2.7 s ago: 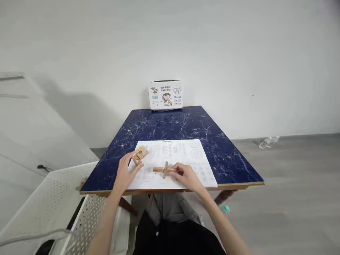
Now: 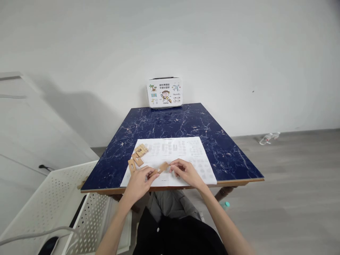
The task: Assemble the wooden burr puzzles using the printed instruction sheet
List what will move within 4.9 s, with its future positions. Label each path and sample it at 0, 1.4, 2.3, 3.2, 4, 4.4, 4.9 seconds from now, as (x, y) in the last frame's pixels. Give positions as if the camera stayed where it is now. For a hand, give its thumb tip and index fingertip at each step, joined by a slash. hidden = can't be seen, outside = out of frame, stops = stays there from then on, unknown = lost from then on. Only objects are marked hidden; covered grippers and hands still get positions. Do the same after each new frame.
flat wooden slat with slot: (161, 169) (136, 164) (139, 163) stops
left hand: (159, 173)/(156, 177) (143, 172)/(141, 168) (161, 165)/(159, 168) stops
right hand: (171, 167)/(170, 168) (173, 164)/(173, 168) (185, 157)/(191, 168) (188, 160)/(192, 170) (191, 159)/(193, 169) stops

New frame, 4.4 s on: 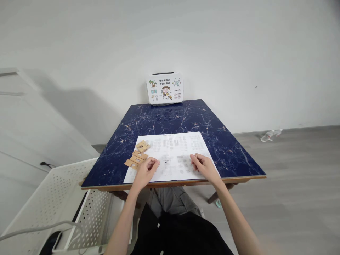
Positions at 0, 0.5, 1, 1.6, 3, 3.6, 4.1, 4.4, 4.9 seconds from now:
small pale notched wooden block: (140, 147) (140, 147) (141, 148) (145, 146) (176, 161) (169, 160) stops
small pale notched wooden block: (142, 146) (142, 146) (144, 145) (147, 144) (181, 161) (178, 162) stops
small pale notched wooden block: (145, 144) (145, 144) (146, 144) (149, 144) (185, 159) (188, 158) (186, 156) (177, 159) (179, 159)
left hand: (160, 162)/(157, 166) (159, 163)/(158, 166) (148, 150)/(140, 145) (152, 146)/(146, 143) (179, 168)/(175, 152) (175, 166)/(168, 150) stops
right hand: (191, 156)/(194, 166) (191, 156)/(194, 166) (191, 155)/(193, 166) (191, 155)/(194, 165) (183, 166)/(184, 151) (184, 164)/(187, 152) (183, 162)/(185, 149) (172, 166)/(176, 153) (176, 169)/(177, 150)

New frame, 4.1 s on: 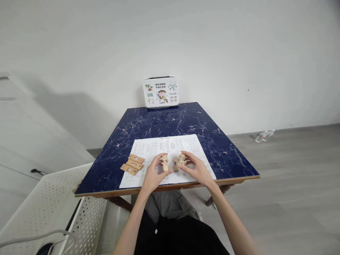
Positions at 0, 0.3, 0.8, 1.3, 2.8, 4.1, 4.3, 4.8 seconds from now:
small pale notched wooden block: (182, 159) (173, 162) (175, 163) (173, 167) hidden (178, 161) (174, 163) (179, 159)
left hand: (172, 170)/(166, 154) (171, 170)/(166, 156) (171, 172)/(167, 155) (167, 171)/(172, 162) (165, 162)/(166, 173) (165, 162)/(166, 166) (165, 163)/(167, 164) (165, 163)/(167, 167)
right hand: (179, 166)/(181, 152) (168, 170)/(172, 157) (172, 173)/(172, 154) (171, 177)/(162, 161) (165, 166)/(167, 161) (177, 166)/(177, 157) (177, 163)/(172, 161) (177, 162)/(180, 155)

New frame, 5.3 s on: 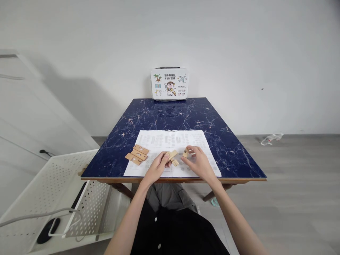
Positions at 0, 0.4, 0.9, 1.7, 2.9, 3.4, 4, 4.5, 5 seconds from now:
small pale notched wooden block: (172, 154) (172, 154) (171, 154) (169, 157) (170, 162) stops
small pale notched wooden block: (185, 153) (184, 154) (178, 158) (174, 155) (177, 159) stops
left hand: (169, 154)/(172, 160) (169, 154)/(171, 154) (170, 155)/(171, 154) (177, 165)/(173, 151) (180, 171)/(177, 155) (181, 172)/(176, 155) (168, 155)/(175, 154) (183, 173)/(178, 154) (181, 170)/(177, 153)
right hand: (182, 157)/(185, 148) (182, 158)/(183, 151) (182, 155)/(176, 158) (176, 157)/(171, 155) (177, 162)/(174, 163) (178, 161)/(172, 158) (175, 161)/(170, 157) (181, 158)/(175, 161) (181, 158)/(177, 155)

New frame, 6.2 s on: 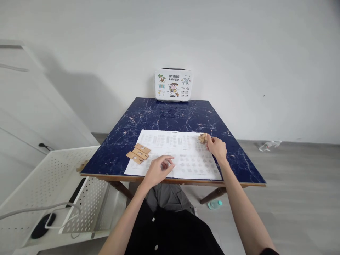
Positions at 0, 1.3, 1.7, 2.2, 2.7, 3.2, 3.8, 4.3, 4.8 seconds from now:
flat wooden slat with side notch: (135, 157) (147, 156) (153, 154) (177, 160) (167, 159) (165, 160) (163, 161) (162, 157) (188, 156)
flat wooden slat with slot: (140, 154) (149, 153) (154, 150) (175, 158) (171, 159) (171, 159) (171, 159) (171, 159) (174, 162)
flat wooden slat with central hole: (143, 149) (153, 150) (158, 147) (181, 154) (180, 156) (178, 155) stops
left hand: (174, 164)/(175, 160) (154, 157)/(149, 144) (160, 154)/(153, 142) (183, 163)/(177, 145) (172, 169)/(167, 148) (167, 170)/(164, 149) (167, 169)/(162, 149) (165, 169)/(160, 147) (169, 161)/(177, 155)
right hand: (208, 135)/(207, 144) (195, 156)/(196, 164) (196, 155)/(197, 163) (196, 155)/(197, 163) (195, 156)/(196, 163) (182, 159)/(184, 159) (183, 158)/(185, 157) (166, 161)/(168, 160) (188, 157)/(185, 161)

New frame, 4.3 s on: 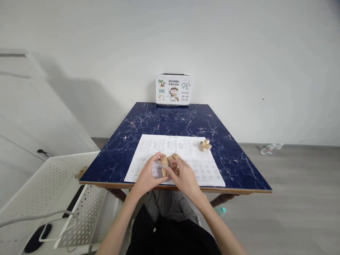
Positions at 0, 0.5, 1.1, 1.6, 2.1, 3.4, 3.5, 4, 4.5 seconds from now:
flat wooden slat with side notch: (164, 164) (191, 163) (193, 169) (189, 173) (176, 174) (173, 175) stops
flat wooden slat with slot: (172, 164) (176, 168) (172, 169) (170, 168) (161, 163) (172, 173) (172, 172) (170, 174) (169, 177)
left hand: (167, 176)/(161, 153) (171, 168)/(179, 161) (173, 171)/(172, 168) (171, 169)/(170, 169) (167, 167)/(167, 160) (177, 177)/(182, 177) (176, 175)/(182, 175) (171, 170)/(181, 173) (171, 172)/(180, 174)
right hand: (168, 167)/(170, 166) (191, 163)/(188, 168) (195, 171)/(190, 179) (190, 173)/(185, 181) (181, 177)/(178, 185) (184, 176)/(177, 185) (185, 176)/(178, 185) (182, 177)/(172, 176) (182, 179)/(173, 181)

